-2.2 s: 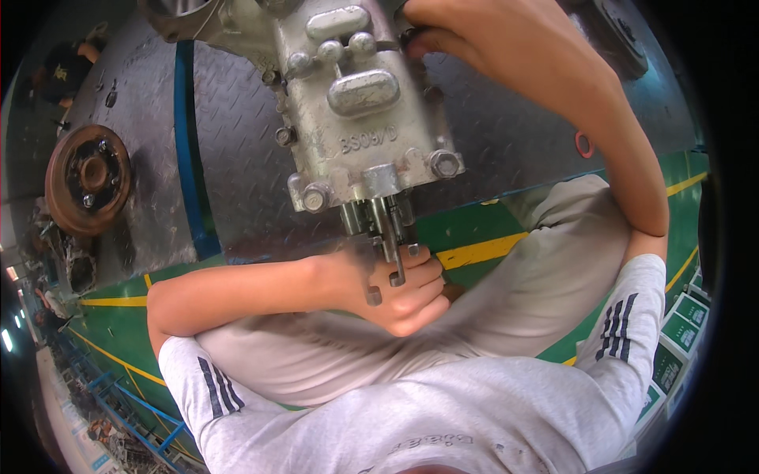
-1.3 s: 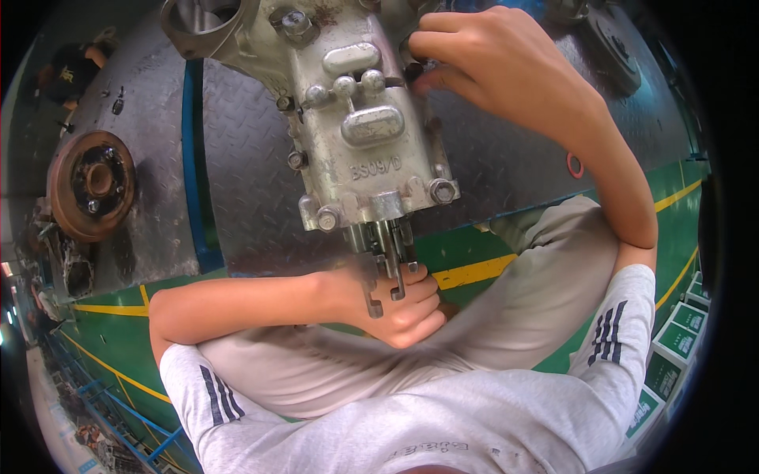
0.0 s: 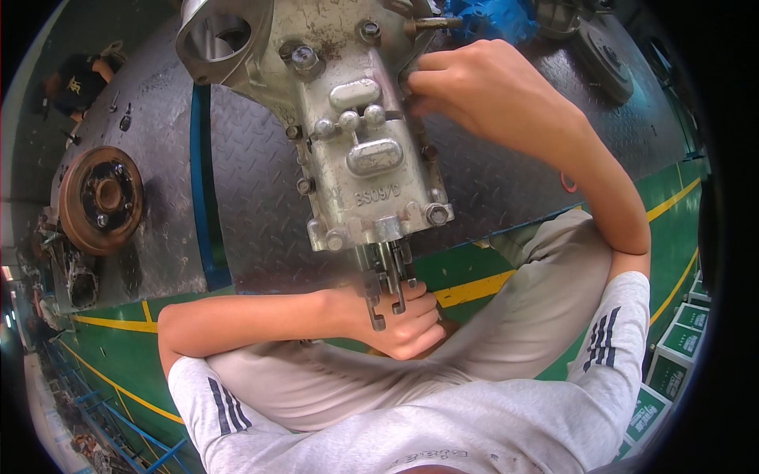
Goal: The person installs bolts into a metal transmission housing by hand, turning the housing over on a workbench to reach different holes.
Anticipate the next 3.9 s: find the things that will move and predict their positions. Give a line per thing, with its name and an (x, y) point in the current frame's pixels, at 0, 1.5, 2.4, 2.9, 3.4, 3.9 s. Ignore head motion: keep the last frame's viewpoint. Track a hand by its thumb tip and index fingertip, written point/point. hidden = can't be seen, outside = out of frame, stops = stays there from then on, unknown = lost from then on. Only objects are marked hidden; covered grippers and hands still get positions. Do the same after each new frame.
left hand: (425, 320)/(407, 322) (435, 321)/(402, 323) (433, 321)/(401, 324) (421, 316)/(404, 320) (420, 316)/(403, 322) (416, 309)/(394, 314)
right hand: (429, 106)/(429, 89) (427, 104)/(426, 94) (437, 112)/(436, 100) (452, 155)/(449, 146) (449, 154)/(447, 146) (442, 160)/(433, 150)

